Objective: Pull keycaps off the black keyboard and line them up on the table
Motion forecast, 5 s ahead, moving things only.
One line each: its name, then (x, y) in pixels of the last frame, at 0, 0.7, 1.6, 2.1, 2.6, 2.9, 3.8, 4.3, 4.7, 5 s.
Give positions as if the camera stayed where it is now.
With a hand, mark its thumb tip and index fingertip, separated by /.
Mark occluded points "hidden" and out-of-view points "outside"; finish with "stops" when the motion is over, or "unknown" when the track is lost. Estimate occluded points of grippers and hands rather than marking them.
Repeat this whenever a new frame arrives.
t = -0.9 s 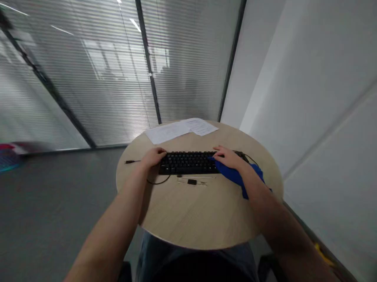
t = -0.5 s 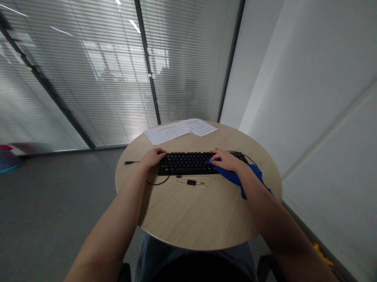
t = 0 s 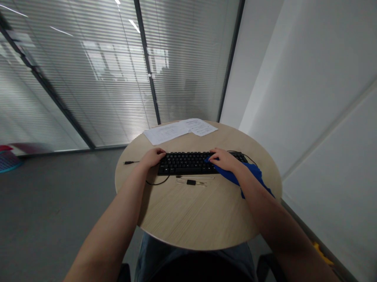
blue cleaning cloth: (234, 176) (235, 177) (235, 170) (240, 170) (240, 179) stops
right hand: (211, 161)/(208, 162) (212, 161)/(210, 163) (229, 140)/(227, 141) (240, 137)/(236, 137) (215, 162)/(213, 163) (217, 161)/(216, 163) (219, 162)/(219, 164) (219, 162)/(219, 164) (214, 163)/(213, 164) (221, 162)/(220, 164)

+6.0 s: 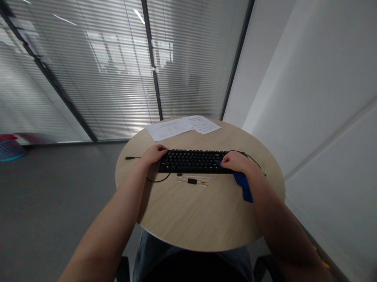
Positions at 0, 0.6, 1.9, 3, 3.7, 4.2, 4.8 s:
blue cleaning cloth: (243, 182) (243, 182) (255, 173) (242, 180) (241, 181) (243, 181) (254, 173)
right hand: (223, 166)/(222, 168) (225, 165)/(224, 167) (218, 165)/(218, 168) (221, 165)/(220, 168) (218, 165)/(217, 167) (225, 165)/(224, 166) (211, 164)/(210, 166)

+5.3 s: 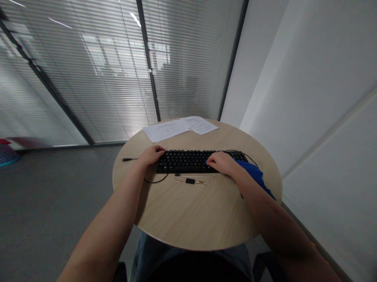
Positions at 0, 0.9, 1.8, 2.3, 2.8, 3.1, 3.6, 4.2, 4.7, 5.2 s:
right hand: (209, 164)/(207, 165) (209, 163)/(207, 164) (207, 163)/(204, 164) (205, 164)/(203, 165) (206, 165)/(204, 166) (205, 164)/(203, 165) (205, 164)/(203, 165) (201, 165)/(199, 165) stops

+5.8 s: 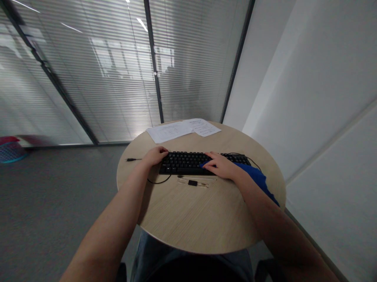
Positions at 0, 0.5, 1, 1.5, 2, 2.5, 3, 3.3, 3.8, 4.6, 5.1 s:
blue cleaning cloth: (253, 173) (252, 174) (251, 174) (249, 174) (249, 174) (249, 174) (249, 174) (249, 174) (248, 174) (247, 174) (243, 174)
right hand: (206, 167)/(203, 168) (206, 167)/(202, 166) (205, 163)/(201, 163) (202, 168)/(198, 167) (201, 168)/(198, 168) (202, 167)/(198, 168) (202, 167)/(198, 165) (202, 167)/(200, 165) (200, 166)/(197, 167) (201, 165)/(199, 166) (196, 166)/(193, 167)

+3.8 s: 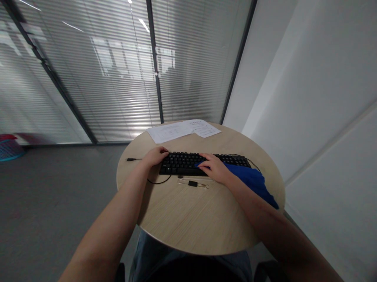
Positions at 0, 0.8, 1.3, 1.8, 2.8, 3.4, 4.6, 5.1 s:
right hand: (201, 167)/(198, 167) (201, 165)/(199, 167) (196, 167)/(194, 168) (197, 166)/(195, 167) (197, 165)/(194, 166) (195, 165)/(192, 165) stops

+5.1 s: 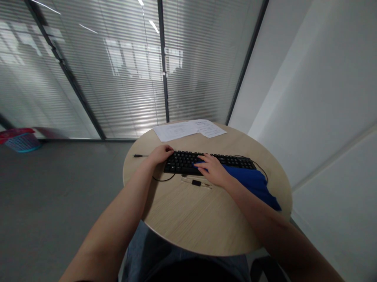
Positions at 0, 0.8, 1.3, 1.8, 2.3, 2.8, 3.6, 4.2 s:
blue cleaning cloth: (247, 177) (247, 177) (249, 178) (224, 178) (234, 175) stops
right hand: (200, 168)/(194, 166) (199, 170)/(194, 163) (205, 166)/(205, 166) (197, 151)/(192, 149) (192, 167)/(191, 166) (191, 167)/(190, 167) (192, 167)/(190, 167) (188, 166)/(188, 168)

